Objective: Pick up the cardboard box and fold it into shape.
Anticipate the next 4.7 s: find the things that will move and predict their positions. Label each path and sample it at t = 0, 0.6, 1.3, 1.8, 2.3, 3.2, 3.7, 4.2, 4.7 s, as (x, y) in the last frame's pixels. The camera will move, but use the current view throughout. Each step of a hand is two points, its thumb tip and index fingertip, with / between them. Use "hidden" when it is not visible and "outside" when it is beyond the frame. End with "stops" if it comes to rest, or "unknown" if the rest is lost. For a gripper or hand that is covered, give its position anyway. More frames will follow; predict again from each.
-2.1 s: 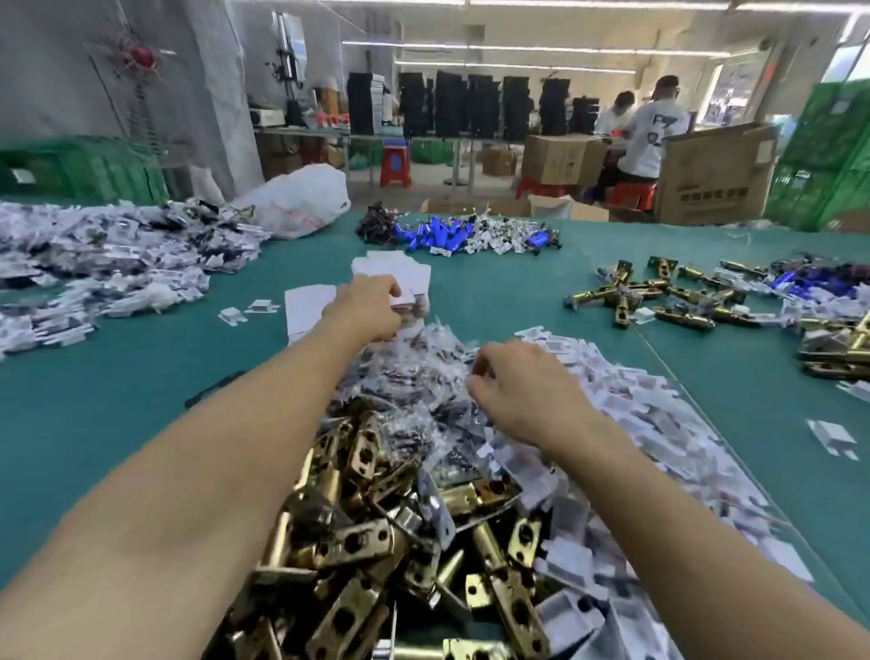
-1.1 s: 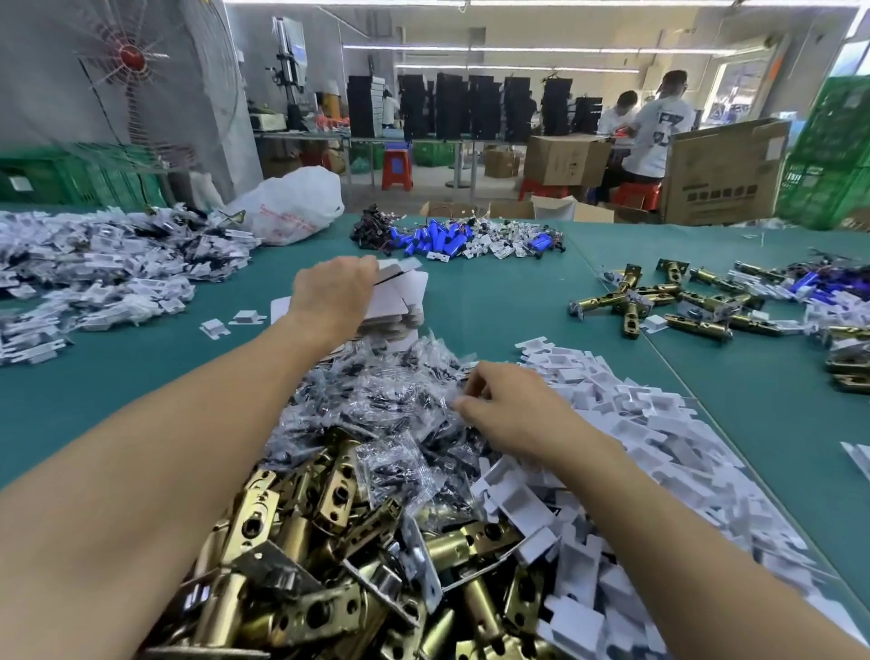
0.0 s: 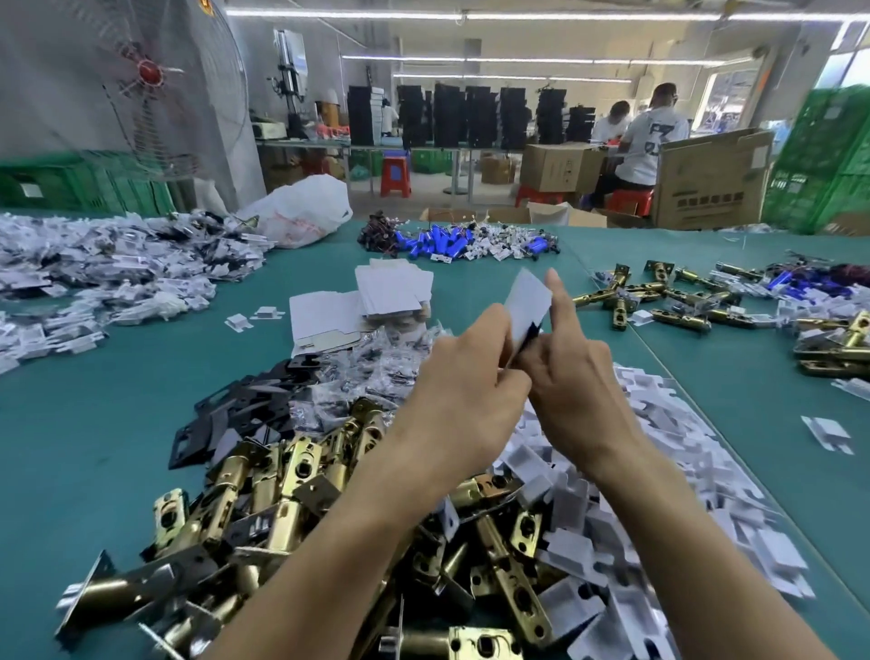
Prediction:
white cardboard box: (525, 316) (433, 333) (415, 332) (486, 286) (480, 291) (480, 329) (472, 338) (468, 331) (448, 318)
left hand: (502, 375)/(499, 370) (454, 259)/(412, 289) (444, 314)/(422, 294) (546, 356)/(451, 223) (534, 323)/(460, 230) (496, 386)/(485, 281) (490, 393)/(469, 281) (496, 377)/(459, 274) (501, 343)/(457, 252)
right hand: (525, 336)/(554, 264) (462, 352)/(456, 287) (472, 409)/(437, 327) (495, 312)/(515, 247) (494, 309)/(515, 263) (564, 269)/(538, 285) (499, 318)/(513, 309) (490, 312)/(487, 299) (460, 335)/(450, 299)

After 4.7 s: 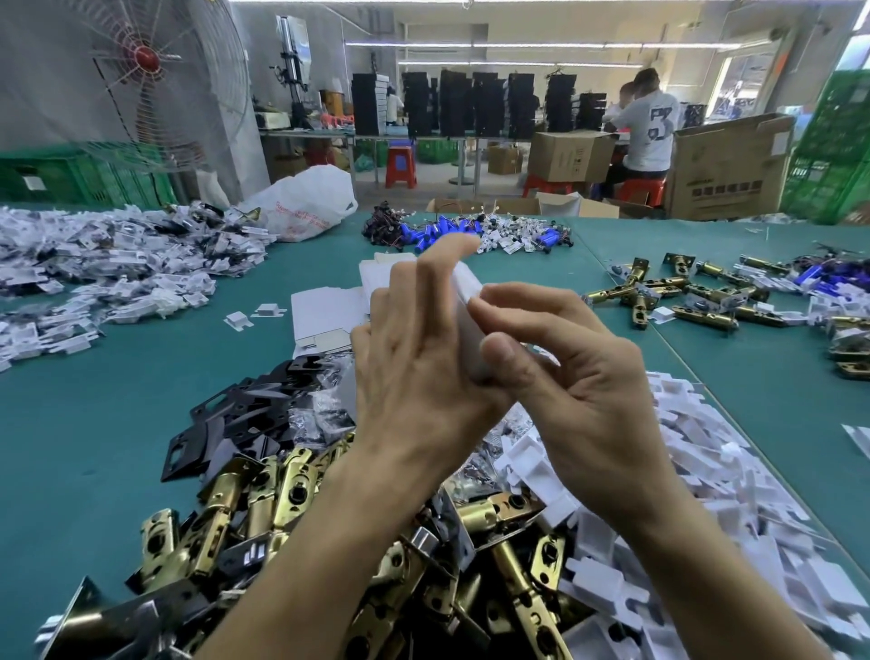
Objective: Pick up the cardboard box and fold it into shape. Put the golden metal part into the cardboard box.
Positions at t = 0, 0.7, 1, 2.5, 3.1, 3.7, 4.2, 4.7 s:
white cardboard box: (465, 327) (509, 245) (385, 284) (353, 260) (541, 408) (566, 410) (554, 370) (590, 371)
golden metal latch: hidden hidden hidden (479, 338) (658, 278) (630, 301) (596, 313) (628, 310)
left hand: (524, 353)/(475, 250) (469, 235)/(473, 290) (429, 235)/(418, 266) (455, 265)/(356, 221) (585, 439)/(597, 432) (568, 467)/(591, 423) (570, 425)/(566, 366) (582, 402)/(587, 386)
right hand: (479, 347)/(467, 305) (528, 327)/(567, 249) (465, 395)/(453, 317) (527, 315)/(504, 308) (730, 212)/(744, 180) (666, 227)/(659, 200) (595, 309)/(575, 284) (626, 302)/(613, 296)

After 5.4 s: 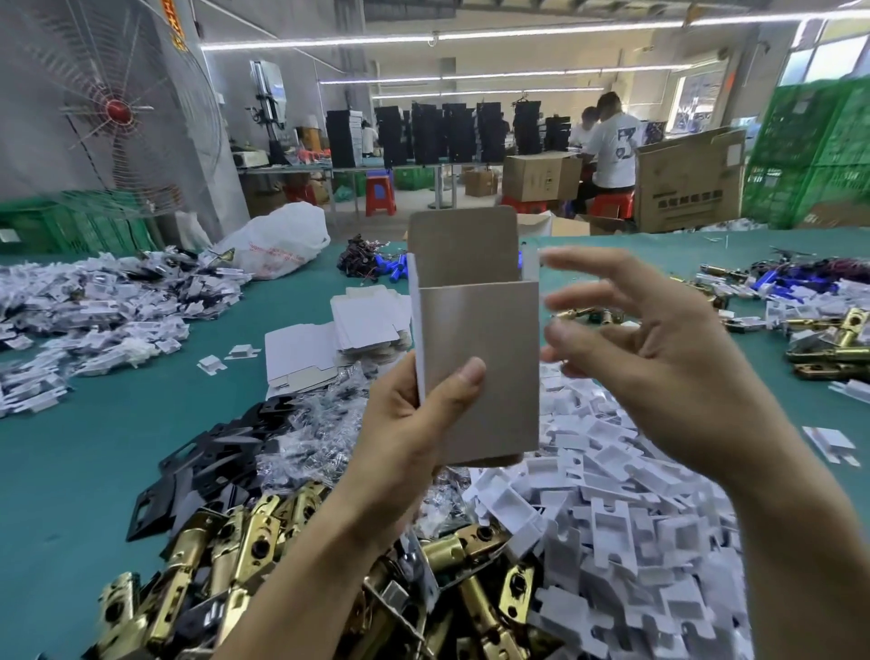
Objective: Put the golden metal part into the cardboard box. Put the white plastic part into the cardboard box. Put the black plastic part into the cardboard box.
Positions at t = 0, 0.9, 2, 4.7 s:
white cardboard box: (476, 357) (415, 340) (457, 344) (442, 366)
white plastic part: hidden (485, 455) (488, 291) hidden
left hand: (480, 375)/(499, 355) (454, 355)/(450, 343) (492, 385)/(471, 393) (454, 376)/(432, 361)
right hand: (547, 326)/(536, 254) (496, 442)/(494, 449) (502, 289)/(498, 265) (352, 243)/(322, 250)

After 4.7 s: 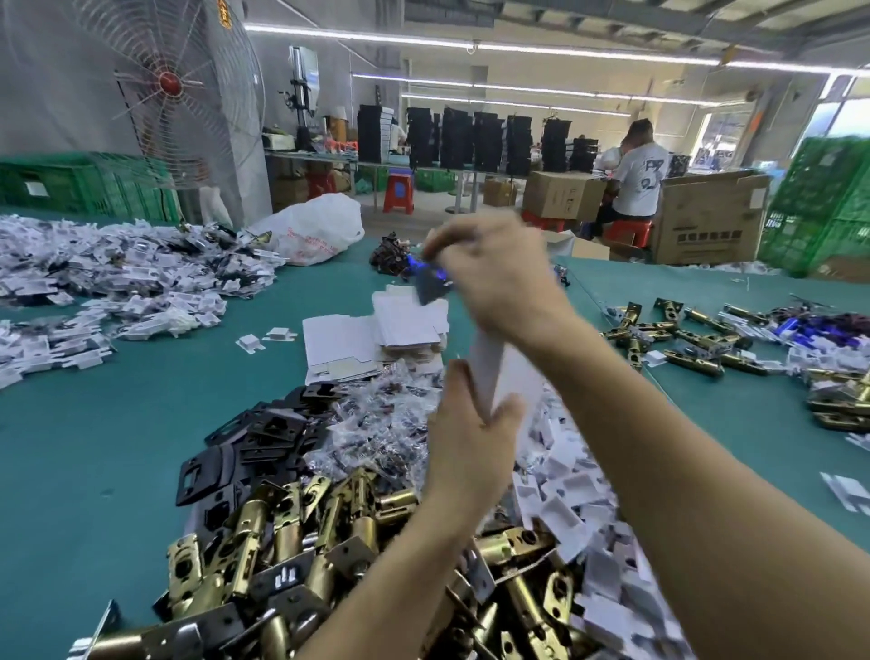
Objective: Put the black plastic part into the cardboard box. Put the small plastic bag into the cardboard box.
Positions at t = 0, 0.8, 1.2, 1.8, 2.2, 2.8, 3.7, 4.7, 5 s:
white cardboard box: (506, 374) (510, 372) (534, 367) (534, 352) (543, 366) (440, 300) (431, 376) (394, 395) (390, 393)
black plastic plate: (431, 282) (529, 321) (550, 312) (547, 332) (560, 336) hidden hidden hidden hidden
left hand: (515, 385)/(497, 369) (530, 386)/(509, 365) (560, 390)/(546, 361) (561, 395)/(542, 378) (570, 402)/(551, 376) (459, 317)/(438, 302) (445, 396)/(443, 366) (412, 420)/(413, 394) (396, 409)/(400, 366)
right hand: (444, 251)/(413, 254) (505, 301)/(508, 307) (547, 299)/(535, 293) (555, 324)/(539, 313) (548, 329)/(528, 338) (484, 450)/(465, 403) (508, 274)/(474, 270) (365, 381)/(377, 376) (429, 336)/(430, 301)

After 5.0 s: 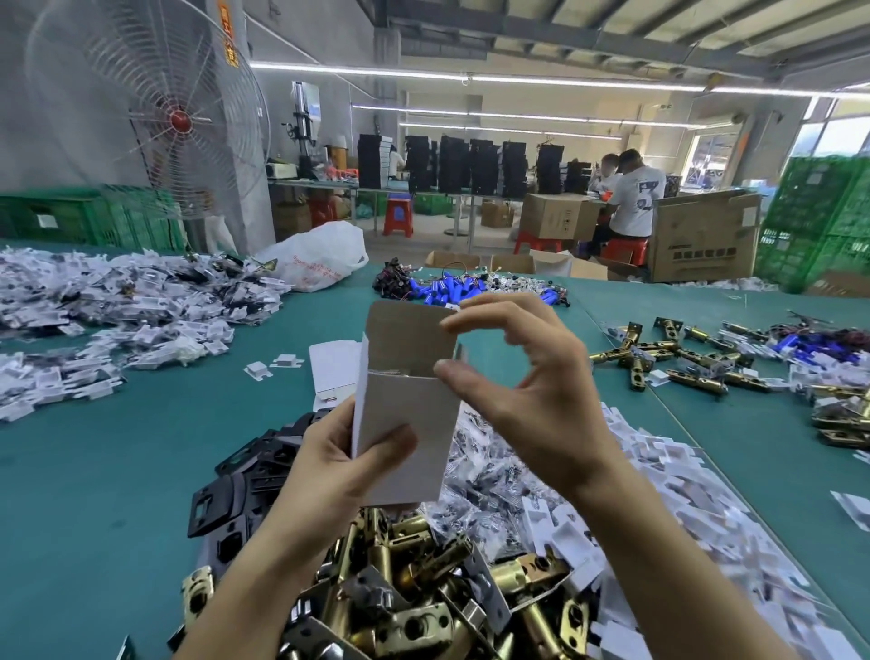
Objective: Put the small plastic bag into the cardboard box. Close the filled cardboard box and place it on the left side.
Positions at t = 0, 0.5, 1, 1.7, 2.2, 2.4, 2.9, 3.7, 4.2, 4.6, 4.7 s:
white cardboard box: (405, 422) (426, 452) (433, 479) (438, 483) (439, 485) (441, 488) (447, 422) (384, 402) (262, 339) (248, 394) (251, 394)
left hand: (412, 438)/(412, 395) (423, 422)/(399, 372) (416, 436)/(430, 424) (428, 443)/(419, 400) (415, 434)/(425, 415) (432, 457)/(428, 427) (430, 440)/(394, 376) (341, 393)/(336, 405) (252, 346)/(226, 354) (251, 400)/(187, 415) (247, 400)/(197, 402)
right hand: (441, 366)/(443, 332) (447, 431)/(434, 404) (440, 440)/(436, 381) (445, 419)/(444, 402) (463, 434)/(442, 420) (461, 453)/(446, 429) (476, 400)/(477, 361) (411, 386)/(430, 346) (491, 434)/(481, 428) stops

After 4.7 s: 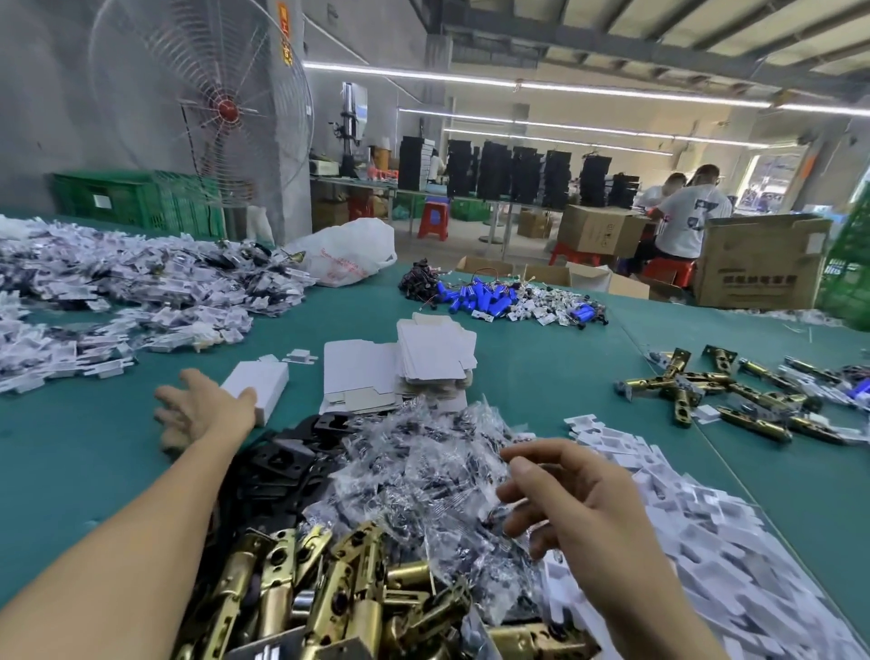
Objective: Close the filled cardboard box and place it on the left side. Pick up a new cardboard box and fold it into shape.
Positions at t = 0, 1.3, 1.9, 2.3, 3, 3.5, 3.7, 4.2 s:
white cardboard box: (434, 348) (434, 348) (494, 351) (504, 358) (778, 441) hidden hidden hidden
left hand: (251, 395)/(200, 391) (398, 401)/(382, 365) (481, 365)/(488, 343) (492, 391)/(481, 367) (552, 312)/(546, 333) (571, 433)/(556, 456) (582, 450)/(567, 463) (575, 373)/(502, 371)
right hand: (511, 465)/(499, 464) (521, 465)/(509, 454) (506, 497)/(500, 500) (517, 495)/(508, 496) (590, 417)/(613, 395) (599, 436)/(592, 378) (607, 425)/(588, 376) (567, 443)/(592, 380)

